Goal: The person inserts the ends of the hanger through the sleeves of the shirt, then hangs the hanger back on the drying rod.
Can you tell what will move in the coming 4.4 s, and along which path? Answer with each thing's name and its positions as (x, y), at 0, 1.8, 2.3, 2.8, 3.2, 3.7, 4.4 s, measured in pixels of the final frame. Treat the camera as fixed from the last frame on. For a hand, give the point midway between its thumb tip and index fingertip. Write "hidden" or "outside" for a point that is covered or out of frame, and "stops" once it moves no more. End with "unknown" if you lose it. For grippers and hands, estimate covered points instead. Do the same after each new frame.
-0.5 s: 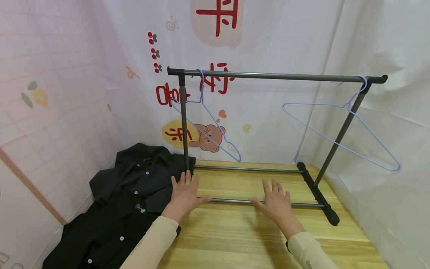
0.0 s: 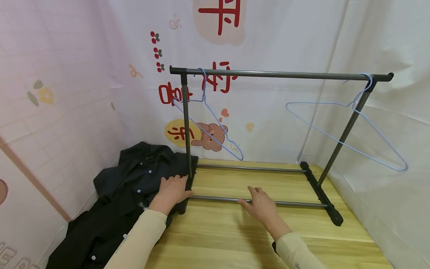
black button-up shirt: (111, 232) hidden (132, 226) (136, 228) (143, 217) (172, 190) (209, 193)
right hand: (244, 195) (169, 232) (157, 238) (145, 235) (150, 205) (187, 165) (243, 179)

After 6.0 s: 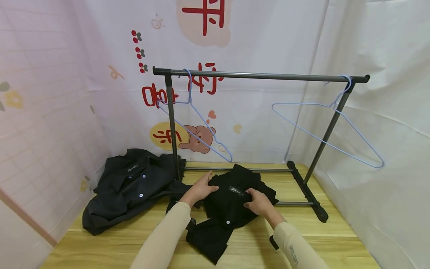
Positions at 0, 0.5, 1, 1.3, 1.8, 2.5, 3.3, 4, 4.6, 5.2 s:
black button-up shirt: (228, 205) (210, 206) (216, 197) (219, 191) (218, 208) (219, 209) stops
left hand: (216, 180) (198, 187) (194, 186) (195, 178) (188, 192) (199, 188) stops
right hand: (245, 200) (225, 202) (253, 172) (255, 167) (246, 190) (244, 195) (275, 167) (346, 121) (347, 116) (343, 119)

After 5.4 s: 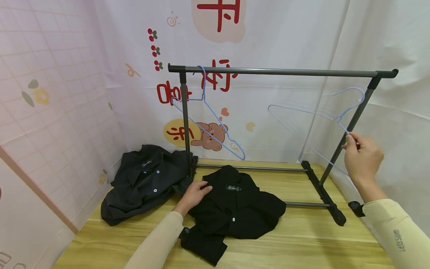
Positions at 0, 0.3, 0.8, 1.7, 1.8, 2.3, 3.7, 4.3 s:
light blue wire hanger: (331, 137) (308, 160) (285, 183) (272, 195) (270, 196) (261, 191) (236, 194) (242, 195)
left hand: (211, 186) (209, 184) (210, 184) (210, 185) (210, 185) (213, 188) (227, 180) (237, 179)
right hand: (352, 133) (329, 157) (304, 175) (288, 186) (285, 186) (275, 180) (249, 182) (242, 181)

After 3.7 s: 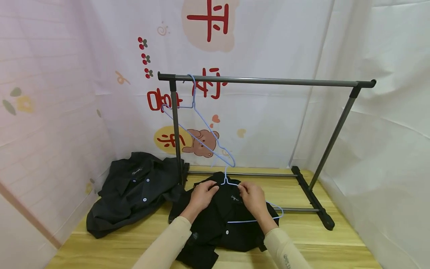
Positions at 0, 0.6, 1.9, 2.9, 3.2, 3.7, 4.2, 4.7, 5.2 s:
black button-up shirt: (220, 217) (222, 218) (223, 213) (219, 210) (219, 211) (217, 211) (214, 208) stops
light blue wire hanger: (227, 200) (233, 201) (252, 200) (261, 199) (257, 202) (258, 202) stops
left hand: (218, 186) (228, 185) (189, 197) (166, 185) (153, 198) (140, 193) (140, 184) (139, 208) (122, 191)
right hand: (240, 187) (233, 187) (252, 188) (260, 187) (257, 189) (258, 188) stops

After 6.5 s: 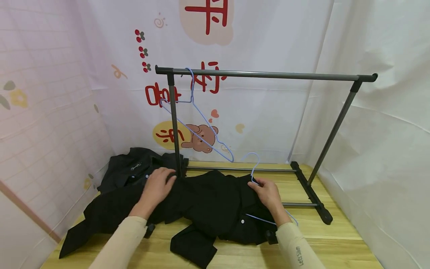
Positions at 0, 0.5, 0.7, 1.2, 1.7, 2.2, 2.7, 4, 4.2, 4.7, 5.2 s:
black button-up shirt: (207, 206) (208, 206) (206, 207) (206, 209) (209, 212) (216, 214) (214, 213) (209, 211) stops
light blue wire hanger: (251, 197) (249, 195) (248, 195) (242, 193) (235, 193) (234, 194) (224, 193) (216, 183) (215, 182) (215, 183) (214, 186)
left hand: (174, 175) (200, 181) (194, 181) (180, 198) (214, 180) (226, 182) (215, 180) (208, 175) (206, 175) (205, 176) (204, 180)
right hand: (252, 182) (247, 181) (247, 180) (241, 178) (233, 180) (233, 181) (243, 188) (233, 206) (232, 208) (238, 204) (270, 180)

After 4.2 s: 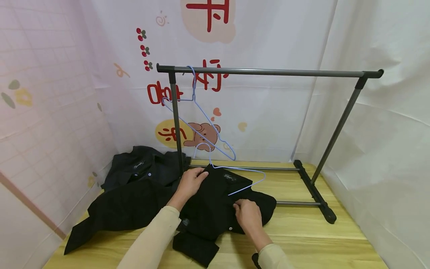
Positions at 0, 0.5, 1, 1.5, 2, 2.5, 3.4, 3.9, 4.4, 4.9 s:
light blue wire hanger: (216, 181) (216, 182) (215, 185) (212, 185) (214, 187) (204, 186) (203, 190) (213, 189) (209, 192) (208, 189)
left hand: (208, 174) (207, 174) (206, 178) (205, 181) (206, 182) (198, 177) (198, 180) (209, 178) (205, 180) (204, 179)
right hand: (234, 206) (240, 202) (272, 179) (261, 184) (251, 187) (256, 186) (260, 185) (249, 180) (253, 183) (247, 180)

